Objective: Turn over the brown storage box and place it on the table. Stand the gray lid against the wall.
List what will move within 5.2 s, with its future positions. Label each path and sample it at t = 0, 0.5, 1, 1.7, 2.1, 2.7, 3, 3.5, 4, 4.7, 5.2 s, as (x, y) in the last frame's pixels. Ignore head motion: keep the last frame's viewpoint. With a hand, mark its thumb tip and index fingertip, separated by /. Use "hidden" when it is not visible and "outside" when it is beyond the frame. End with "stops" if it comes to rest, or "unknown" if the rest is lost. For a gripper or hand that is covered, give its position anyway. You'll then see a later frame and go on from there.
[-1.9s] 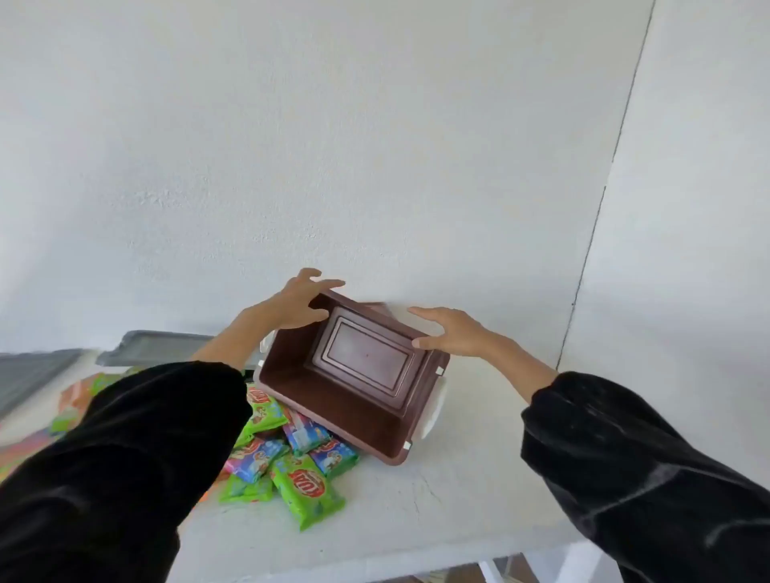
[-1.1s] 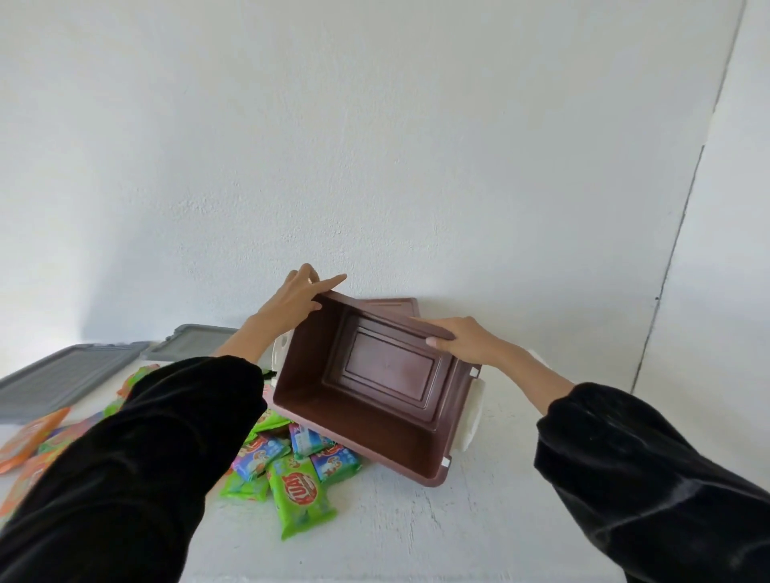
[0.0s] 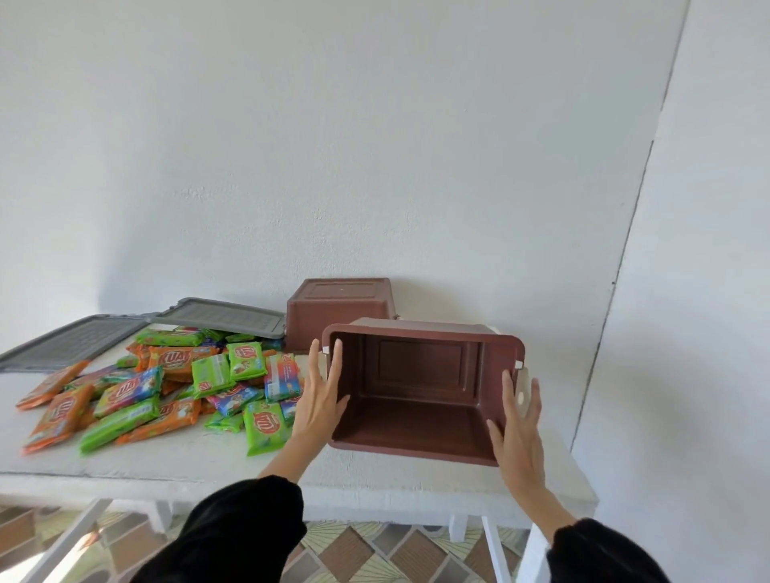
gray plastic lid: (223, 317) (223, 317) (223, 317) (223, 317) (223, 317) (229, 322) (227, 319) (212, 300) (234, 206) (440, 230) (455, 272)
left hand: (349, 398)/(336, 338) (363, 374)/(342, 323) (366, 375)/(354, 327) (241, 304)/(234, 280) (163, 294)/(158, 277) (190, 316)/(181, 306) (189, 314)/(184, 303) (171, 302)/(166, 278) (215, 234)/(182, 209) (430, 257)/(405, 209) (440, 301)/(424, 251)
right hand: (484, 422)/(506, 367) (475, 360)/(493, 322) (483, 369)/(500, 334) (317, 290)/(330, 258) (234, 284)/(251, 262) (243, 311)/(258, 303) (243, 309)/(258, 298) (237, 278)/(231, 263) (293, 206)/(287, 185) (452, 256)/(470, 207) (461, 297)/(482, 252)

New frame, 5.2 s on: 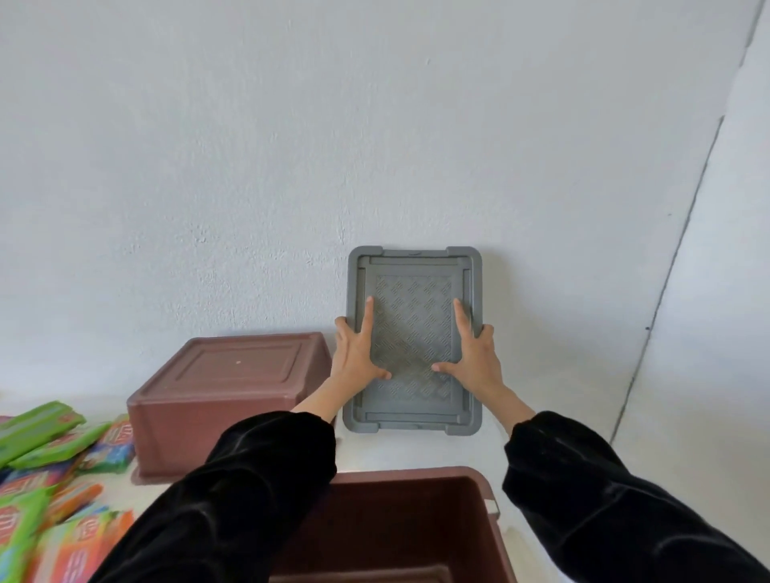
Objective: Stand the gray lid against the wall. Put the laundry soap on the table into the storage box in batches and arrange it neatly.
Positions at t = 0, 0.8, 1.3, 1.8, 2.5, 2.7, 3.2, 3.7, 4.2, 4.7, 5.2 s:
rainbow soap packet: outside outside outside outside outside outside (93, 498) outside outside outside outside
green soap packet: (14, 529) (14, 529) (14, 529) (14, 529) outside outside (262, 457) (409, 578) outside outside outside
left hand: (394, 375)/(369, 294) (393, 379)/(368, 303) (193, 361)/(177, 320) outside outside outside (130, 543)/(162, 435) outside/(338, 525) outside/(322, 542) outside/(318, 553) (72, 472)/(94, 448)
right hand: (428, 367)/(460, 295) (427, 373)/(455, 310) (268, 324)/(284, 264) outside outside/(4, 482) outside/(4, 458) (234, 504)/(223, 392) outside/(355, 525) outside/(370, 540) outside/(377, 536) (131, 473)/(151, 434)

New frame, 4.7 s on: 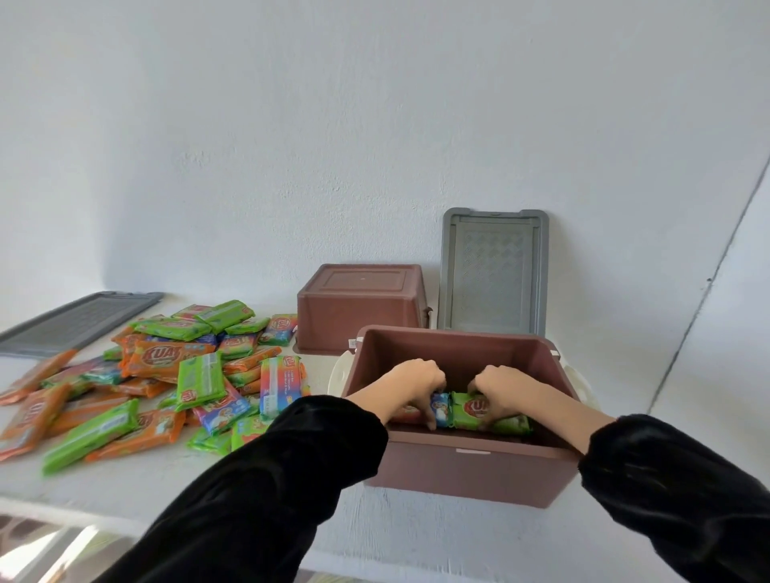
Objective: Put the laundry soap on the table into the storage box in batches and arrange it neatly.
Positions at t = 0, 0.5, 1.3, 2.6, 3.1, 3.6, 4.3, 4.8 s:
green soap packet with barcode: (200, 380) (199, 376) (198, 370) (422, 399) (420, 400) stops
rainbow soap packet with barcode: (282, 385) (282, 385) (277, 389) (485, 406) (482, 406) (483, 413) stops
rainbow soap packet: (223, 409) (223, 409) (223, 409) (223, 409) (223, 409) (212, 406) (199, 403) (211, 406)
left hand: (433, 428)/(430, 392) (313, 305)/(315, 299) (225, 376)/(183, 362) (404, 413)/(441, 384) (414, 411)/(440, 382) (353, 316)/(355, 306) (119, 448)/(110, 400) (127, 446)/(116, 404)
right hand: (475, 426)/(470, 388) (346, 307)/(347, 294) (251, 400)/(269, 348) (502, 425)/(460, 375) (479, 422)/(456, 380) (385, 324)/(389, 303) (180, 424)/(187, 384) (204, 421)/(206, 391)

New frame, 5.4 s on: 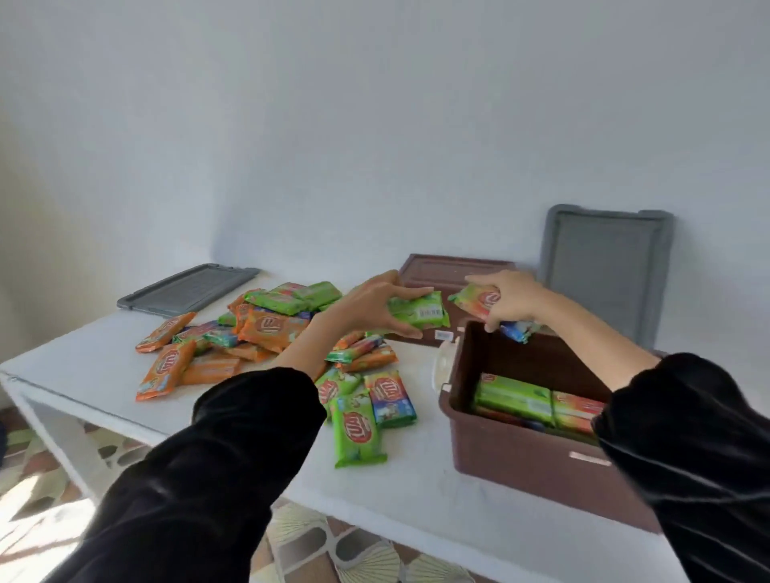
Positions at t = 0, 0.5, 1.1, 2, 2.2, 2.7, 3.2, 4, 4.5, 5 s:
green soap packet with barcode: (413, 311) (541, 386) (525, 395) stops
rainbow soap packet: (493, 309) (610, 392) (599, 411) (604, 419) stops
orange soap packet: (258, 391) (258, 391) (258, 391) (258, 391) (265, 393) (261, 403) (251, 415) (508, 338) (536, 382) (537, 387)
green soap packet: (356, 429) (356, 429) (356, 429) (356, 429) (356, 429) (353, 445) (355, 449) (588, 349) (591, 396) (592, 397)
left hand: (424, 333)/(432, 286) (545, 406)/(563, 363) (526, 407)/(542, 371) (302, 362)/(305, 334) (278, 408)/(278, 361) (284, 419)/(276, 380) (281, 423)/(276, 385) (518, 359)/(531, 317) (535, 398)/(547, 370) (532, 406)/(563, 375)
right hand: (486, 330)/(466, 276) (611, 408)/(575, 354) (591, 432)/(566, 376) (338, 365)/(341, 337) (322, 424)/(342, 396) (332, 451)/(329, 407) (337, 470)/(330, 416) (587, 381)/(546, 315) (600, 412)/(567, 362) (598, 412)/(584, 368)

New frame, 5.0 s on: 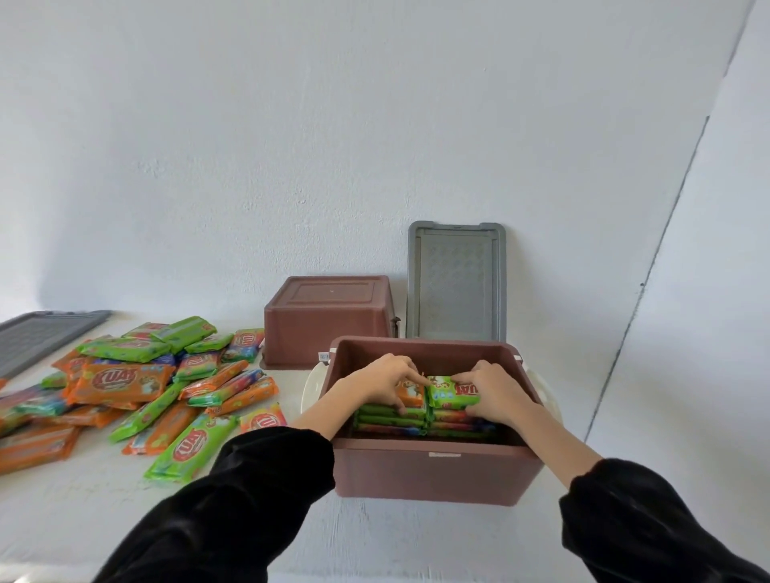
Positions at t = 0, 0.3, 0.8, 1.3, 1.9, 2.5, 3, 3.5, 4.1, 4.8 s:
orange soap packet: (403, 394) (404, 394) (403, 391) (386, 392) stops
green soap packet: (148, 410) (148, 410) (148, 410) (148, 410) (148, 410) (146, 411) (129, 428) (158, 383) (405, 373) (413, 385)
rainbow soap packet: (262, 420) (262, 420) (262, 420) (262, 420) (262, 420) (268, 441) (266, 447) (268, 345) (481, 371) (468, 383)
left hand: (406, 412)/(431, 377) (404, 410)/(435, 381) (404, 411)/(410, 365) (395, 377)/(400, 352) (164, 396)/(151, 403) (144, 425)/(143, 405) (146, 443)/(123, 423) (174, 395)/(175, 369) (400, 394)/(418, 364) (422, 405)/(432, 363)
right hand: (460, 405)/(447, 367) (452, 410)/(454, 368) (456, 409)/(457, 369) (403, 368)/(410, 341) (249, 391)/(266, 380) (252, 455)/(251, 413) (251, 467)/(244, 425) (251, 357)/(250, 320) (471, 394)/(443, 352) (444, 398)/(439, 362)

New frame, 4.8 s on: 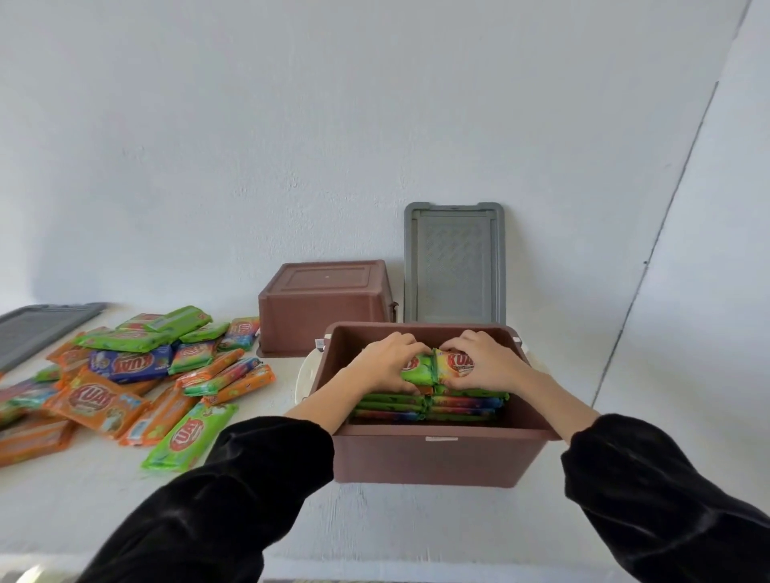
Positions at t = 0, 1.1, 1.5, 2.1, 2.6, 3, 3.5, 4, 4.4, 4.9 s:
green soap packet: (409, 369) (386, 365) stops
orange soap packet: (96, 402) (85, 394) (81, 391) (93, 412) (103, 439) (97, 445) (274, 305) (408, 392) (403, 447) (403, 439)
orange soap packet with barcode: (211, 368) (211, 368) (198, 375) (222, 375) (240, 383) (245, 379) (365, 306) (479, 393) (454, 448) (447, 450)
left hand: (420, 390)/(430, 347) (157, 337)/(152, 324) (130, 380)/(36, 386) (128, 406)/(72, 396) (152, 442)/(111, 408) (139, 439)/(122, 410) (305, 324)/(319, 278) (400, 416)/(447, 382) (375, 452)/(410, 425) (389, 427)/(396, 412)
right hand: (442, 382)/(437, 346) (230, 341)/(233, 314) (165, 386)/(204, 333) (216, 393)/(224, 336) (206, 390)/(228, 351) (219, 393)/(229, 350) (343, 324)/(327, 272) (480, 418)/(428, 358) (491, 482)/(442, 416) (449, 442)/(432, 415)

